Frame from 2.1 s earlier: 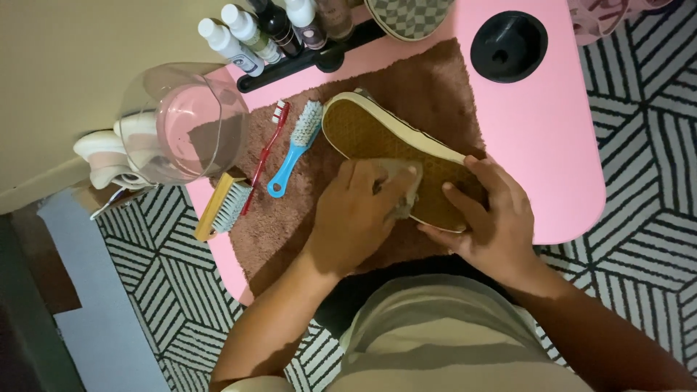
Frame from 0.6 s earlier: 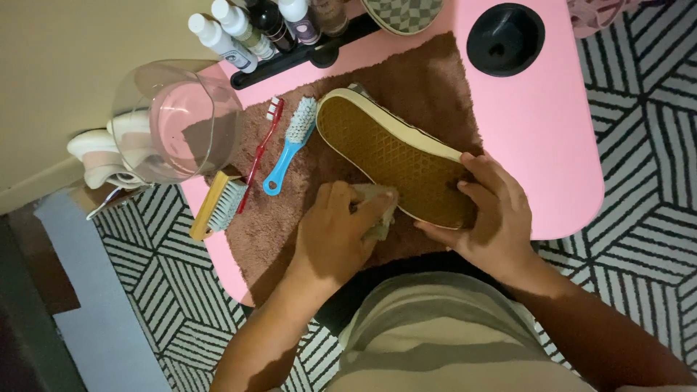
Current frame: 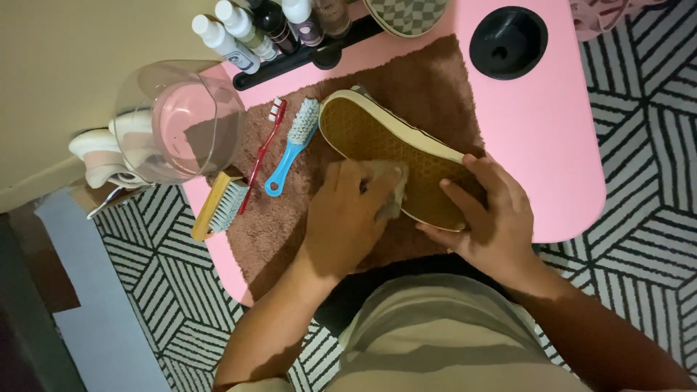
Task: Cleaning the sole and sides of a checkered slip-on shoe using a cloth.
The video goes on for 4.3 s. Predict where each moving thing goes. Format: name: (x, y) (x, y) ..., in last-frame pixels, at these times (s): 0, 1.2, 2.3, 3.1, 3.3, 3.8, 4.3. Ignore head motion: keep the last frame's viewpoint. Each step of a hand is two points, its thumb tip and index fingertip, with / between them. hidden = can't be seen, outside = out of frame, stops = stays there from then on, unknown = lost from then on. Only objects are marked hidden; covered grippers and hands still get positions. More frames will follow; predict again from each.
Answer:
crumpled grey cloth: (388, 187) (382, 174) (363, 178) (357, 154) (365, 164) (344, 151) (354, 183)
left hand: (385, 199)/(395, 172) (381, 192)/(393, 160) (363, 201)/(366, 177) (357, 182)/(363, 141) (362, 189)/(371, 157) (346, 167)/(350, 136) (355, 204)/(360, 177)

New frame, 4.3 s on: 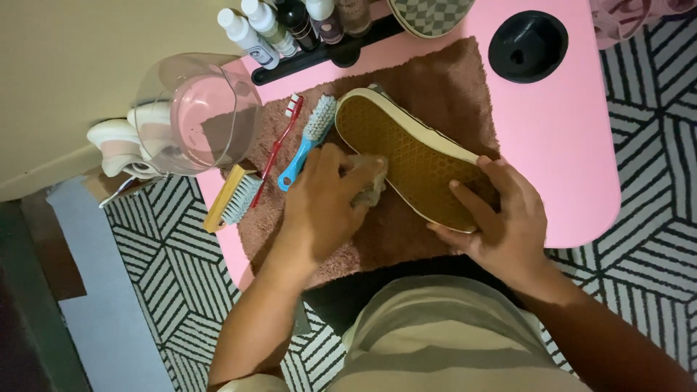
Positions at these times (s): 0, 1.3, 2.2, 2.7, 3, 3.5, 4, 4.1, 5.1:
crumpled grey cloth: (368, 180) (358, 147) (345, 153) (349, 151) (335, 128) (345, 156) (344, 139) (344, 151) (317, 226)
left hand: (368, 200)/(374, 174) (360, 168)/(365, 134) (342, 172)/(353, 136) (352, 175)/(358, 136) (337, 144)/(341, 106) (345, 171)/(355, 143) (346, 156)/(346, 122) (343, 169)/(348, 137) (322, 235)/(319, 204)

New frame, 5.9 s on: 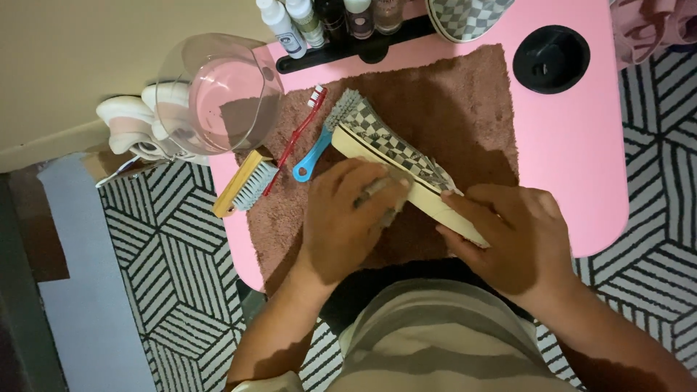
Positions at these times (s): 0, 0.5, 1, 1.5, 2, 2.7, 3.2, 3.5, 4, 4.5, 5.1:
checkered slip-on shoe: (408, 174) (408, 176) (409, 176) (409, 178) (407, 175) (410, 175) (409, 175) (411, 175) (409, 176) (416, 184) (409, 151)
crumpled grey cloth: (387, 196) (361, 183) (388, 193) (392, 205) (421, 235) (328, 158) (332, 163) (337, 162) (386, 217) (384, 205) (452, 251)
left hand: (394, 187)/(402, 182) (364, 159)/(385, 173) (391, 192)/(399, 183) (400, 201)/(408, 192) (418, 237)/(439, 222) (338, 166)/(329, 133) (341, 162)/(329, 138) (338, 168)/(323, 138) (393, 209)/(397, 193) (388, 204)/(392, 177) (460, 258)/(472, 252)
right hand: (445, 226)/(450, 200) (444, 224)/(449, 201) (444, 225)/(448, 201) (444, 223)/(448, 202) (451, 234)/(458, 197) (443, 229)/(458, 199) (444, 233)/(457, 200) (444, 226)/(460, 201) (440, 229)/(463, 200) (454, 253)/(460, 230) (447, 233)/(467, 202)

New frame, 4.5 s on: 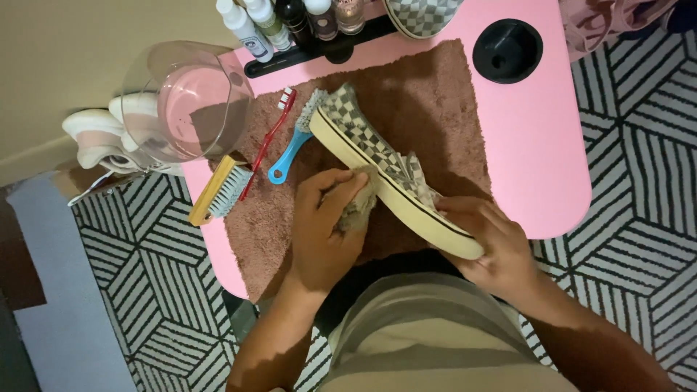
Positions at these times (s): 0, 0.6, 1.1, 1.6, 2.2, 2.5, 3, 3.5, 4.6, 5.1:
checkered slip-on shoe: (390, 177) (381, 146) (381, 140) (379, 142) (375, 155) (361, 160) (355, 164) (359, 159) (414, 137) (405, 107)
crumpled grey cloth: (358, 199) (426, 239) (412, 233) (402, 215) (392, 252) (346, 247) (376, 273) (360, 260) (355, 156) (329, 158)
left hand: (362, 198)/(363, 171) (435, 245)/(445, 239) (430, 234)/(430, 227) (414, 214)/(422, 206) (408, 253)/(418, 249) (369, 240)/(363, 233) (379, 278)/(398, 273) (370, 272)/(361, 259) (357, 151)/(364, 131) (333, 170)/(339, 138)
right hand: (432, 243)/(435, 220) (423, 223)/(439, 192) (427, 222)/(438, 194) (426, 224)/(435, 192) (402, 244)/(408, 201) (372, 245)/(382, 207) (375, 251)/(370, 211) (369, 247)/(377, 208) (465, 217)/(482, 176) (456, 188)/(437, 132)

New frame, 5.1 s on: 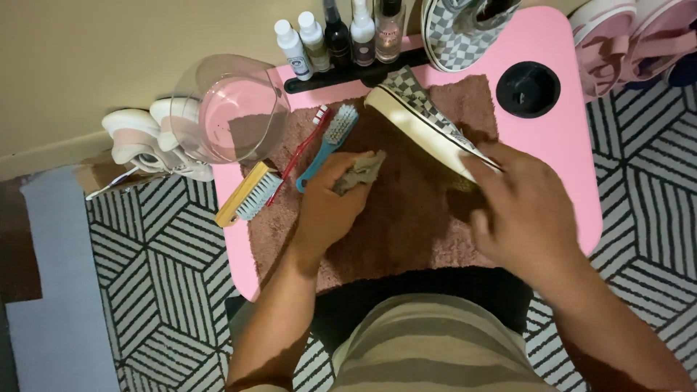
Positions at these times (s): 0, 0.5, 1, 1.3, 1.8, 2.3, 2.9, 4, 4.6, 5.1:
checkered slip-on shoe: (438, 131) (469, 154) (429, 160) (432, 180) (457, 195) (464, 185) (492, 178) (508, 187) (518, 193) (481, 205)
crumpled grey cloth: (360, 172) (359, 171) (357, 174) (321, 172) (440, 267) (458, 283) (416, 233) (385, 223) (377, 214) (349, 201)
left hand: (363, 183)/(372, 155) (360, 179)/(365, 156) (365, 183)/(372, 160) (329, 191)/(324, 158) (457, 281)/(444, 250) (443, 302)/(483, 271) (427, 238)/(430, 218) (391, 227)/(395, 209) (381, 219)/(381, 194) (350, 204)/(350, 178)
right hand: (480, 208)/(467, 155) (391, 131)/(406, 80) (444, 210)/(448, 137) (445, 231)/(430, 162) (454, 242)/(456, 200) (481, 222)/(492, 175) (523, 204)/(558, 155) (540, 218)/(597, 172) (550, 225)/(617, 184) (518, 244)/(588, 228)

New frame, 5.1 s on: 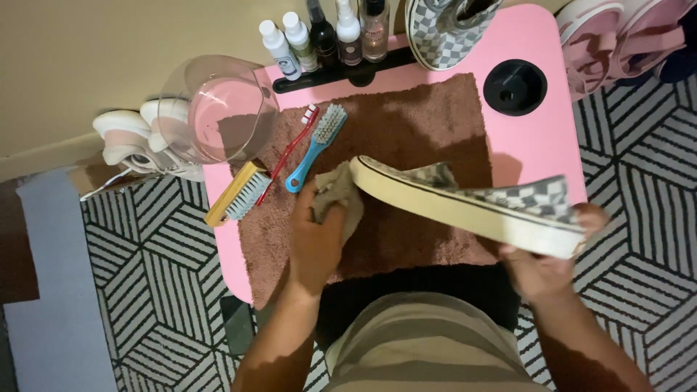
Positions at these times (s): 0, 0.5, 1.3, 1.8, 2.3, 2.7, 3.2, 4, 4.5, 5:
checkered slip-on shoe: (468, 203) (459, 217) (466, 211) (426, 197) (424, 193) stops
crumpled grey cloth: (338, 199) (376, 220) (404, 226) (344, 215) (350, 191) (357, 198) (370, 210) (339, 167) (335, 165) (351, 187)
left hand: (338, 203)/(339, 177) (372, 226)/(384, 201) (401, 232)/(415, 208) (351, 221)/(341, 193) (356, 185)/(358, 180) (358, 192)/(371, 188) (373, 199)/(388, 189) (336, 172)/(347, 142) (343, 174)/(340, 145) (340, 175)/(367, 176)
right hand: (505, 242)/(572, 226) (508, 258)/(560, 219) (468, 244)/(471, 203) (422, 223)/(417, 194) (417, 221)/(419, 190) (420, 219)/(419, 190) (418, 219)/(416, 190) (412, 218)/(414, 186) stops

